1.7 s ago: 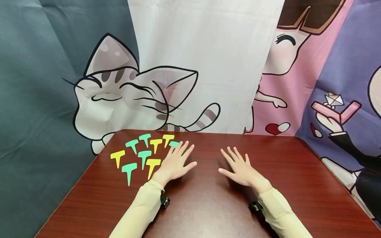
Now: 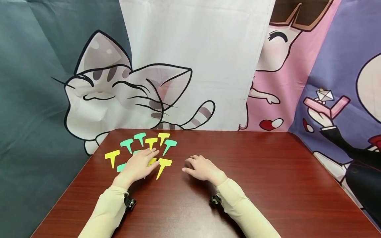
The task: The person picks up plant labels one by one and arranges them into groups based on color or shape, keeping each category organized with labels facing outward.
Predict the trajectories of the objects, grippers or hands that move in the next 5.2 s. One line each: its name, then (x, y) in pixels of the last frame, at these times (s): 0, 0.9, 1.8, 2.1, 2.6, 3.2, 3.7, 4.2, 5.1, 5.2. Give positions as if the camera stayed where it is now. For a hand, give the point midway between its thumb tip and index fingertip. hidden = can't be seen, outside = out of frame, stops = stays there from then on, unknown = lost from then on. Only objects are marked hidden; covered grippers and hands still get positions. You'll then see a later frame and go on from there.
left hand: (158, 158) (140, 165) (120, 173) (116, 178) (114, 184) (114, 187) stops
right hand: (184, 166) (174, 172) (167, 170) (167, 169) (166, 168) (164, 167) (162, 166) (164, 166) stops

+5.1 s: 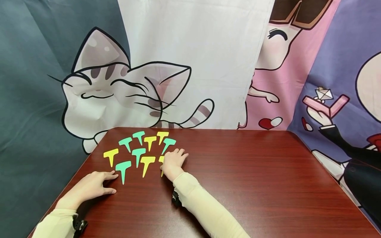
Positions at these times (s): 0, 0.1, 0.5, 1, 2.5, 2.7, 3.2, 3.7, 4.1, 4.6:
yellow T-shaped plant label: (162, 161) (162, 161) (160, 161) (160, 161) (163, 159) (163, 159) (162, 160) (164, 158) (170, 155) (180, 150)
right hand: (165, 163) (165, 164) (167, 163) (166, 163) (164, 169) (164, 168) (165, 169) (167, 169) (173, 165) (183, 160)

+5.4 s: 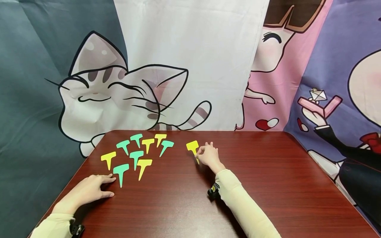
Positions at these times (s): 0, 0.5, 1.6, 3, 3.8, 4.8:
yellow T-shaped plant label: (193, 147) (204, 146) (223, 145) (240, 147) (244, 148) (245, 148)
right hand: (196, 157) (206, 155) (226, 154) (245, 156) (249, 156) (250, 154)

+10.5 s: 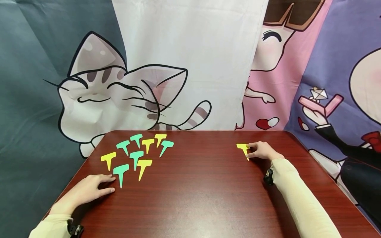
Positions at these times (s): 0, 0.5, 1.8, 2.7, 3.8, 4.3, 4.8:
yellow T-shaped plant label: (108, 159) (108, 159) (108, 159) (112, 157) (117, 155) stops
left hand: (113, 187) (110, 177) (108, 168) (108, 166) (108, 161) stops

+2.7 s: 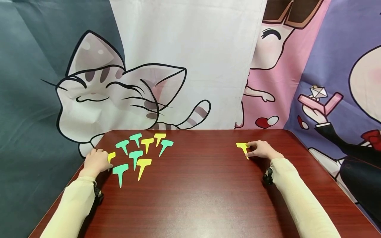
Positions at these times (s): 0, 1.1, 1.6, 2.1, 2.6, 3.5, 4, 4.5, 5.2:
yellow T-shaped plant label: (111, 157) (116, 155) (117, 155) (116, 154) (117, 154) (120, 152) (126, 151) (135, 149) (150, 147)
left hand: (107, 166) (108, 161) (109, 162) (109, 163) (108, 163) (109, 164) (115, 162) (124, 160) (139, 157)

